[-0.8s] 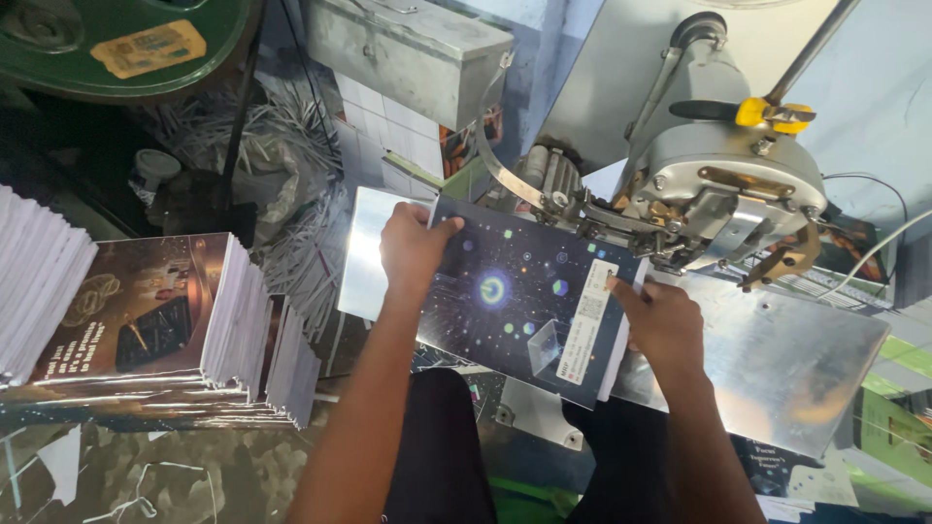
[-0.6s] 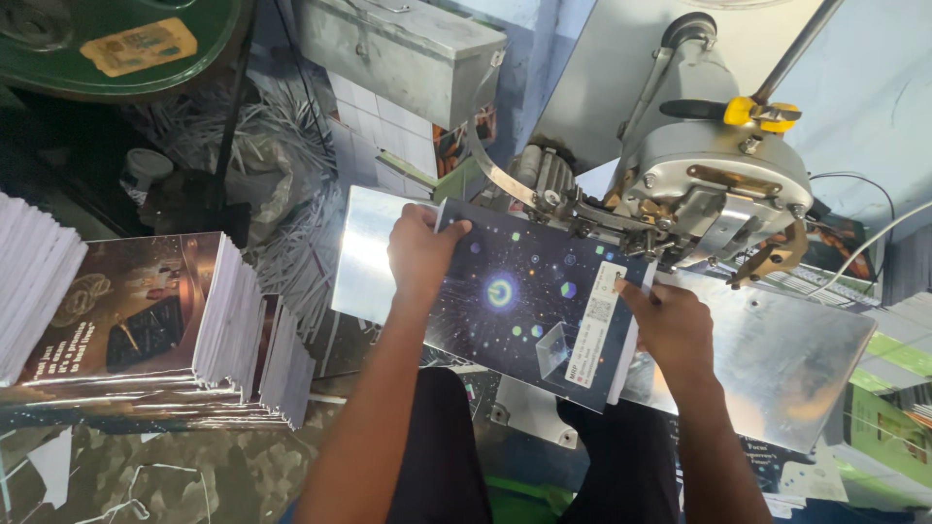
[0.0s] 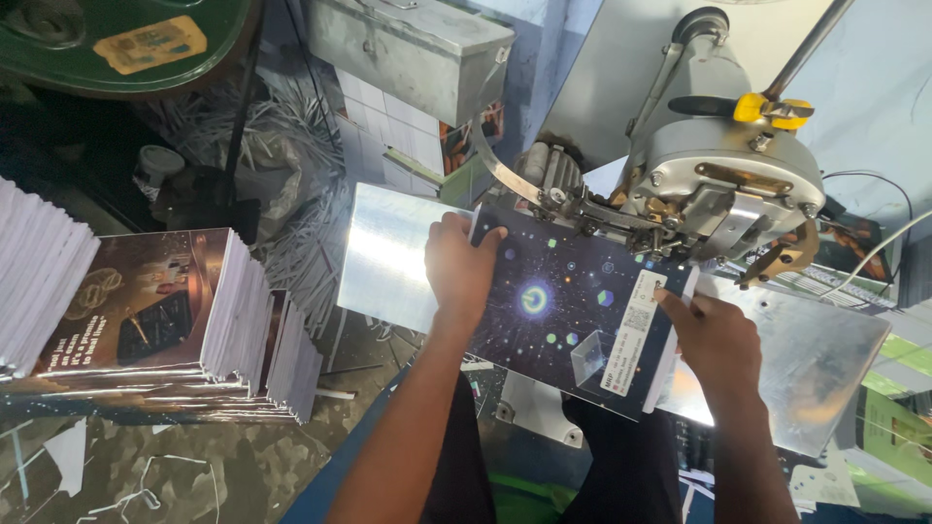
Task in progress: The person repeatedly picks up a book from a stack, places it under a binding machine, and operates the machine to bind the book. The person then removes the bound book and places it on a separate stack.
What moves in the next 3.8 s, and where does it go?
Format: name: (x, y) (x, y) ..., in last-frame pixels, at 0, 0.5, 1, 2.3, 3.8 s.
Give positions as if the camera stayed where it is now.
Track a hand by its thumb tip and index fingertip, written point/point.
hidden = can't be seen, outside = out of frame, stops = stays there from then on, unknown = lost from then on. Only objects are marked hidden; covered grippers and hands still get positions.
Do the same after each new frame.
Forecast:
dark blue book with space-themed cover: (568, 310) (586, 314) (585, 315) (649, 336) (719, 361)
left hand: (502, 234)/(469, 229) (520, 238)/(484, 233) (518, 239)/(482, 234) (570, 274)/(566, 252) (621, 311)/(630, 279)
right hand: (658, 295)/(672, 323) (681, 305)/(729, 295) (677, 310)/(701, 265) (744, 330)/(769, 288) (692, 307)/(724, 267)

